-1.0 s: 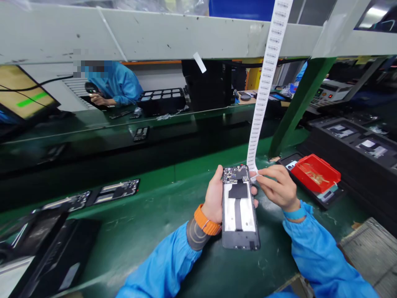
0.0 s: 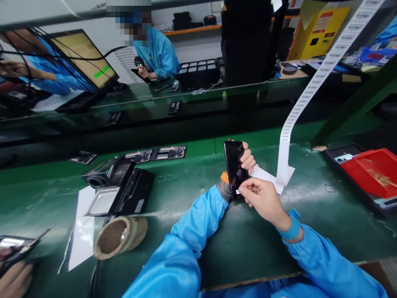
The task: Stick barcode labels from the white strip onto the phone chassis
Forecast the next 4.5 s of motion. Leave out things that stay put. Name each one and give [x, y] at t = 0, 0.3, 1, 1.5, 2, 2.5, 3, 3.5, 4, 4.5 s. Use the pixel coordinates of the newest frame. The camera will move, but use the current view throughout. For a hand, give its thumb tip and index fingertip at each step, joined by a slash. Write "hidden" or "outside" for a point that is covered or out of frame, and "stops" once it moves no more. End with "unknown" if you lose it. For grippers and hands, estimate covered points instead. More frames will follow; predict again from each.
black phone chassis: [236, 166] [234, 166] [230, 175] [242, 185] [241, 191] [240, 192] [240, 185] [254, 183] [253, 181] [252, 179]
short white label sheet: [267, 179] [267, 179] [250, 183] [265, 194] [270, 193] [268, 196] [263, 171] stops
small white barcode label: hidden hidden hidden hidden hidden hidden [269, 168] [257, 167] [257, 168] [257, 171]
left hand: [238, 147]/[245, 148] [237, 147]/[242, 149] [226, 151]/[242, 150] [251, 174]/[263, 168] [243, 158]/[261, 168] [248, 158]/[261, 171] [234, 150]/[251, 161] [252, 144]/[252, 152] [254, 145]/[248, 151] [253, 147]/[246, 151]
right hand: [238, 189]/[239, 192] [238, 191]/[238, 196] [260, 165]/[257, 166] [267, 169]/[264, 168] [268, 168]/[262, 171] [265, 171]/[263, 173] [269, 166]/[269, 170] [256, 174]/[259, 177] stops

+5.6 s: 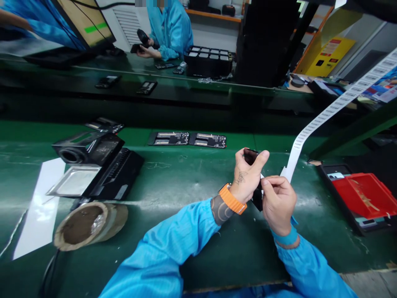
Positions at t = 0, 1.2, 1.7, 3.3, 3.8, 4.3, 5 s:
black phone chassis: [255, 180] [307, 168] [283, 169] [226, 93] [211, 91] stops
black phone chassis: [210, 141] [210, 141] [210, 141] [210, 141] [252, 147] [350, 183] [294, 188]
small white barcode label: [262, 177] [272, 170] hidden hidden hidden hidden hidden
left hand: [265, 151]/[251, 151] [270, 162]/[257, 146] [250, 161]/[247, 162] [236, 105]/[228, 103] [231, 152]/[239, 134] [269, 170]/[256, 145] [271, 177]/[267, 172]
right hand: [264, 179]/[266, 183] [262, 186]/[265, 186] [275, 192]/[272, 189] unknown

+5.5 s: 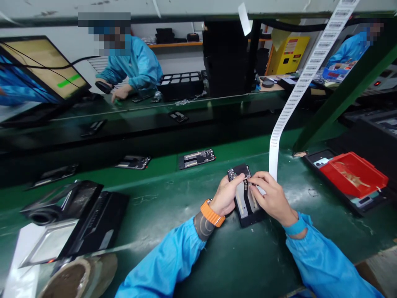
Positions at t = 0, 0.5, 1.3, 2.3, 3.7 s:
black phone chassis: [246, 195] [246, 200] [245, 197] [273, 156] [270, 186]
long white barcode label strip: [301, 85] [301, 85] [301, 85] [301, 85] [308, 75]
left hand: [248, 175]/[247, 175] [255, 181]/[253, 179] [227, 163]/[253, 177] [252, 128]/[271, 145] [246, 151]/[274, 165]
right hand: [254, 186]/[247, 183] [253, 190]/[252, 193] [243, 193]/[234, 190] [357, 165]/[365, 174] [279, 171]/[277, 174]

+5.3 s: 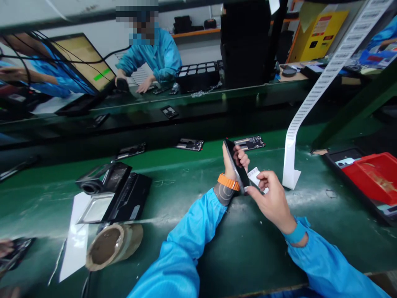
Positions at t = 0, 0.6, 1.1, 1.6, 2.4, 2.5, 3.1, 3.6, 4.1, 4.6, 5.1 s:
black phone chassis: [237, 166] [241, 126] [227, 113] [209, 94] stops
black phone chassis: [249, 143] [249, 143] [249, 143] [276, 129] [282, 178] [271, 171] [278, 174] [272, 173] [288, 177] [290, 179] [283, 178]
left hand: [228, 143]/[240, 147] [224, 131]/[226, 130] unknown
right hand: [247, 187]/[255, 181] [274, 161]/[272, 159] [267, 162]/[266, 166] [269, 162]/[268, 166] [282, 160]/[273, 161] [273, 168]/[272, 162] [272, 173]/[271, 178] [265, 178]/[258, 176] [265, 178]/[257, 175] [266, 179]/[256, 174] [265, 181]/[261, 179]

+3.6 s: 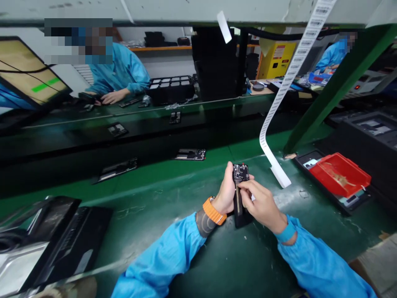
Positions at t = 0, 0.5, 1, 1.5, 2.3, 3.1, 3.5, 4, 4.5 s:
black phone chassis: [241, 195] [240, 199] [234, 196] [240, 197] [241, 176] [242, 178] [245, 189] [245, 189] [233, 190]
long white barcode label strip: [282, 91] [282, 91] [282, 91] [282, 91] [312, 56] [303, 49] [306, 56] [301, 62] [303, 61]
small white barcode label: hidden hidden hidden hidden hidden hidden hidden [277, 172] [290, 165]
left hand: [229, 161]/[253, 177] [235, 162]/[254, 179] [233, 162]/[252, 177] [237, 164]/[252, 182] [244, 145]/[260, 154] [250, 139]/[283, 160] [242, 148]/[282, 170] [243, 150]/[279, 173] [224, 161]/[236, 168]
right hand: [244, 191]/[238, 190] [245, 192]/[236, 189] [245, 193]/[235, 188] [245, 194]/[241, 193] [295, 173]/[293, 176] [281, 164]/[280, 156] [281, 176]/[275, 174] [280, 174]/[276, 174] [290, 169]/[293, 171]

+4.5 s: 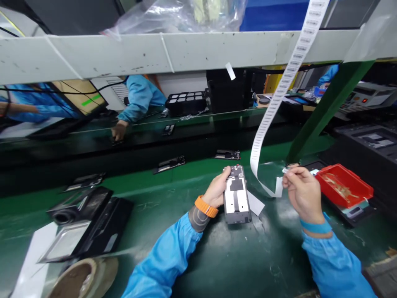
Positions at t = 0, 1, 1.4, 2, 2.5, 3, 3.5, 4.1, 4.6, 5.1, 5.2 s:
black phone chassis: [236, 195] [225, 183] [235, 173] [199, 133] [194, 127] stops
black phone chassis: [228, 154] [228, 154] [228, 154] [228, 154] [252, 141] [242, 162] [201, 173] hidden hidden [91, 208] [147, 183]
small white barcode label: [285, 171] [220, 209] hidden hidden hidden hidden hidden hidden hidden hidden hidden
left hand: [229, 165]/[239, 172] [217, 161]/[222, 166] [204, 157]/[213, 161] [211, 121]/[210, 121] [242, 159]/[242, 144] [240, 176]/[230, 158] [228, 164]/[228, 166] unknown
right hand: [284, 174]/[288, 176] [222, 206]/[232, 204] [245, 186]/[245, 181] [243, 171]/[241, 172] [244, 171]/[242, 172] [237, 172]/[236, 165] [235, 174]/[233, 167] unknown

